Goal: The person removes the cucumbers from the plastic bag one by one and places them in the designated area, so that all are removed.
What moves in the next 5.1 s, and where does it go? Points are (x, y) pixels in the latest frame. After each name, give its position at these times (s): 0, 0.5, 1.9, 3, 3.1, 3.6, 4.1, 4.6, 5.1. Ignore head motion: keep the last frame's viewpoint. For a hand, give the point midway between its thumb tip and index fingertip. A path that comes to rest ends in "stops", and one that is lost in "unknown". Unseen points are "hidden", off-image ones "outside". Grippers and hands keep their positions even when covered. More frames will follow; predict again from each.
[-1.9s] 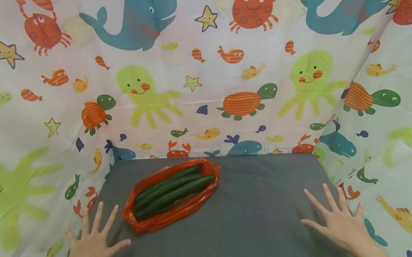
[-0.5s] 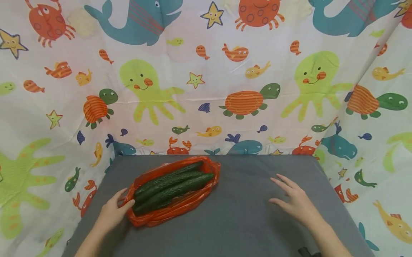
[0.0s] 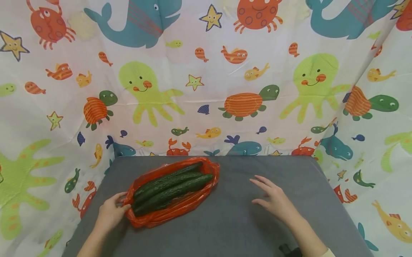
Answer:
green cucumber: (180, 189) (180, 189) (180, 189) (179, 191) (179, 191) (179, 188) (186, 184) (205, 179) (228, 172)
right hand: (252, 190) (239, 189) (201, 180) (188, 186) (187, 185) (192, 183) (204, 180) (219, 177) (240, 172)

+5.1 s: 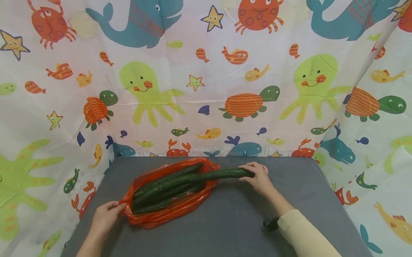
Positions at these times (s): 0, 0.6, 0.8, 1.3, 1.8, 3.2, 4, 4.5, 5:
green cucumber: (229, 173) (252, 171) (257, 170) (262, 170) stops
green cucumber: (165, 187) (165, 187) (165, 187) (165, 187) (165, 187) (165, 187) (168, 188) (170, 187) (178, 182)
right hand: (240, 172) (265, 171) (270, 170) (275, 169) (272, 164) (202, 169) (183, 179) (185, 177) (196, 175)

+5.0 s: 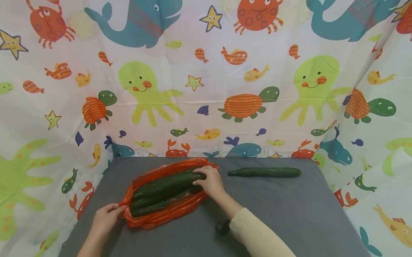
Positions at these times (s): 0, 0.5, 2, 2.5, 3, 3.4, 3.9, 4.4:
green cucumber: (176, 183) (201, 177) (265, 179) stops
right hand: (195, 176) (218, 174) (275, 177) (276, 177) (266, 169) (255, 167) (237, 167) (213, 168)

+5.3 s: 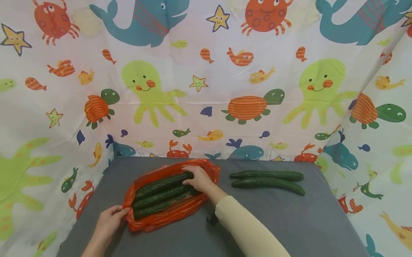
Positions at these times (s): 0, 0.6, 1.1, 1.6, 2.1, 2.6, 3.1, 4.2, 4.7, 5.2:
green cucumber: (169, 181) (170, 181) (187, 178) (230, 182) (264, 189) (270, 191) stops
green cucumber: (167, 204) (167, 204) (167, 204) (167, 204) (167, 204) (167, 204) (167, 204) (167, 204) (169, 204) (171, 196)
right hand: (184, 175) (187, 175) (209, 173) (246, 180) (277, 188) (285, 192) (259, 178) (189, 187) (183, 198) (184, 190)

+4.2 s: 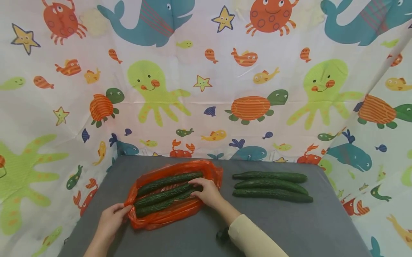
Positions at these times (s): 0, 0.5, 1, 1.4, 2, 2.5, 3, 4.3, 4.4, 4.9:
green cucumber: (171, 202) (171, 203) (174, 196) (172, 192) (159, 197) (180, 194) (227, 188) (274, 205) stops
right hand: (191, 187) (185, 198) (187, 190) (189, 186) (180, 188) (202, 187) (241, 186) (287, 205) (287, 204) (265, 186)

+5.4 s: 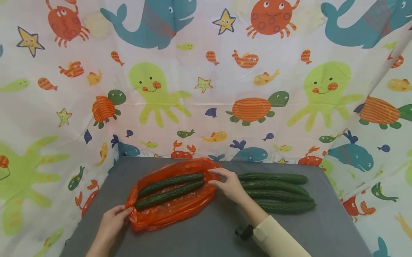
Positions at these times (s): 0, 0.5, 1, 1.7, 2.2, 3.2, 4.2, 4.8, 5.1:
green cucumber: (170, 195) (171, 195) (171, 196) (176, 185) (208, 186) (276, 216) (277, 221) stops
right hand: (211, 175) (188, 188) (186, 189) (195, 179) (229, 181) (291, 214) (257, 196) (194, 178) (186, 178)

